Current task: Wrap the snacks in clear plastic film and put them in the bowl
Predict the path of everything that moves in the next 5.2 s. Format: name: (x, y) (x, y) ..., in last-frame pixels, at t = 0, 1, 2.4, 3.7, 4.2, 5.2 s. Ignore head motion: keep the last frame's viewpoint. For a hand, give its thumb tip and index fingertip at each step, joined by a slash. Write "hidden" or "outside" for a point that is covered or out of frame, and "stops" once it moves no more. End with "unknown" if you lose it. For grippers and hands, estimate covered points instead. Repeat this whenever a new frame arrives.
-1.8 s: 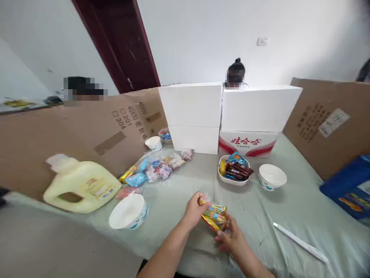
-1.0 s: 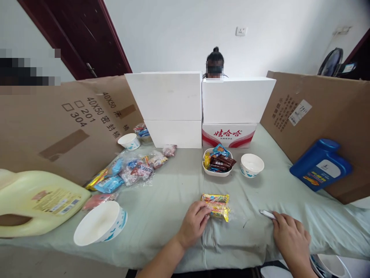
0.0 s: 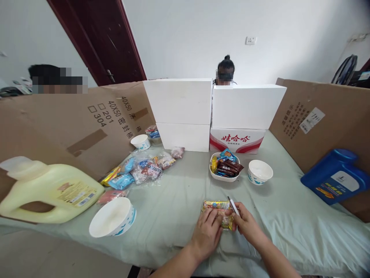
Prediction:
yellow snack bars: (220, 215) (218, 214) (218, 214) (236, 161) (225, 162) (225, 162)
clear plastic film sheet: (220, 214) (215, 214) (212, 208) (224, 211) (223, 224) (215, 229)
white utility knife: (235, 208) (285, 234) stops
left hand: (221, 225)/(225, 214) (196, 225)/(198, 222) (203, 235)/(210, 232) (204, 221)/(206, 204) (206, 221)/(206, 204) (175, 255)/(177, 260)
right hand: (234, 213)/(227, 206) (237, 239)/(234, 241) (231, 211)/(227, 201) (230, 170)/(236, 160) (217, 195)/(214, 187) (252, 266)/(243, 268)

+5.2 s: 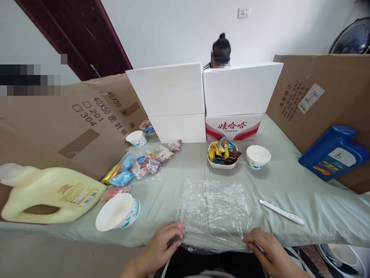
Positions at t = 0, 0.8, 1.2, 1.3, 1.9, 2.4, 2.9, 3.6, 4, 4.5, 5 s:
clear plastic film sheet: (215, 214) (212, 200) (213, 200) (212, 201) (219, 211) (223, 204) (220, 202) (229, 216) (225, 201) (224, 197) (223, 200)
left hand: (179, 240)/(182, 244) (186, 187)/(185, 183) (206, 202)/(206, 185) (194, 198)/(192, 183) (182, 221)/(188, 221) (193, 192)/(195, 192) (203, 197)/(207, 194) (223, 208)/(227, 205) (214, 216)/(226, 202) (219, 218)/(228, 214) (217, 187)/(215, 173)
right hand: (250, 243)/(243, 245) (238, 188)/(238, 182) (219, 204)/(220, 186) (227, 203)/(230, 185) (251, 235)/(245, 229) (250, 205)/(248, 204) (235, 213)/(233, 198) (253, 245)/(241, 238) (231, 200)/(229, 206) (224, 191)/(226, 190) (224, 199)/(222, 192)

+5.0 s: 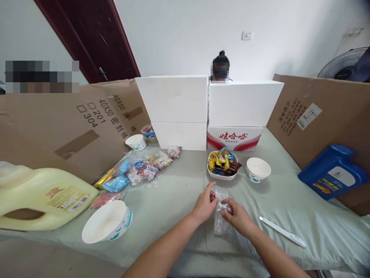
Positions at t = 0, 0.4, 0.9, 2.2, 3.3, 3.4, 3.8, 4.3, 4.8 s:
clear plastic film sheet: (222, 214) (221, 214) (221, 214) (225, 218) (228, 220) (228, 227) (225, 228) (221, 215) (224, 215)
left hand: (216, 199)/(215, 183) (217, 200)/(219, 190) (216, 197)/(215, 188) (220, 201)/(223, 197) (226, 216)/(231, 206) (226, 223)/(228, 212) (222, 217)/(226, 217) (216, 211)/(224, 202) (217, 219)/(222, 208)
right hand: (223, 213)/(221, 205) (228, 225)/(227, 206) (228, 208)/(234, 195) (229, 236)/(231, 226) (232, 251)/(223, 237) (234, 254)/(222, 242) (231, 241)/(224, 243) (225, 210)/(225, 212) (233, 212)/(228, 204)

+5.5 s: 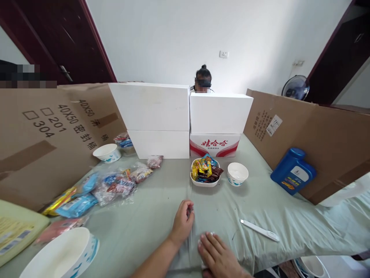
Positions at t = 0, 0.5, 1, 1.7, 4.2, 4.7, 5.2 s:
white utility knife: (260, 230) (260, 230) (260, 230) (260, 230) (247, 226) (217, 207) (245, 214)
small white paper bowl: (238, 174) (236, 173) (241, 169) (246, 140) stops
white squarish bowl of snacks: (206, 173) (206, 173) (206, 173) (205, 173) (248, 154) stops
film-wrapped yellow and dark red snack packets: (140, 173) (140, 173) (140, 173) (140, 173) (200, 210) stops
left hand: (192, 211)/(194, 207) (193, 213)/(197, 212) (195, 215)/(199, 213) (195, 211)/(197, 212) (192, 221)/(199, 207) (195, 222)/(191, 203) (200, 221)/(199, 209)
right hand: (203, 269)/(197, 248) (234, 172)/(234, 166) (245, 175)/(243, 175) (213, 185)/(212, 184) (246, 232)/(242, 220) (221, 210)/(215, 206) (243, 213)/(240, 210)

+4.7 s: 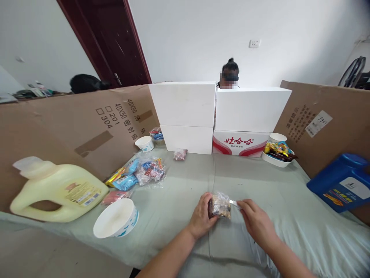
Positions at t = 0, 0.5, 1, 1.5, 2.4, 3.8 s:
white utility knife: (240, 205) (271, 220) (285, 224) stops
film-wrapped yellow and dark red snack packets: (219, 206) (222, 207) (227, 213) (220, 209) (223, 210) (206, 223)
left hand: (215, 215)/(212, 196) (220, 215)/(220, 204) (223, 212)/(228, 210) (192, 204)/(190, 205) (214, 220)/(222, 215) (192, 246)/(195, 239)
right hand: (244, 210)/(236, 204) (267, 218)/(264, 215) (236, 206)/(232, 202) (256, 215)/(253, 210) (234, 216)/(227, 209) (213, 235)/(204, 208)

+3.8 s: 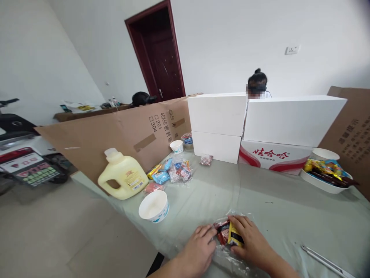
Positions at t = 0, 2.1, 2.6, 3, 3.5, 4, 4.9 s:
clear plastic bowl: (188, 143) (186, 145) (186, 146) (186, 148) (211, 173) (210, 179) (202, 183)
bunch of blue and red snack packets: (187, 138) (185, 142) (184, 142) (184, 143) (207, 168) (206, 173) (197, 184)
left hand: (214, 254)/(218, 247) (190, 147)/(187, 147) unknown

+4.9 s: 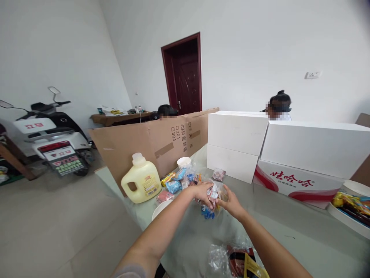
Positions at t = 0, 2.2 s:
clear plastic bowl: (216, 199) (285, 215)
left hand: (210, 210)/(215, 186) (217, 191)/(217, 181)
right hand: (216, 199)/(224, 185) (306, 226)/(301, 227)

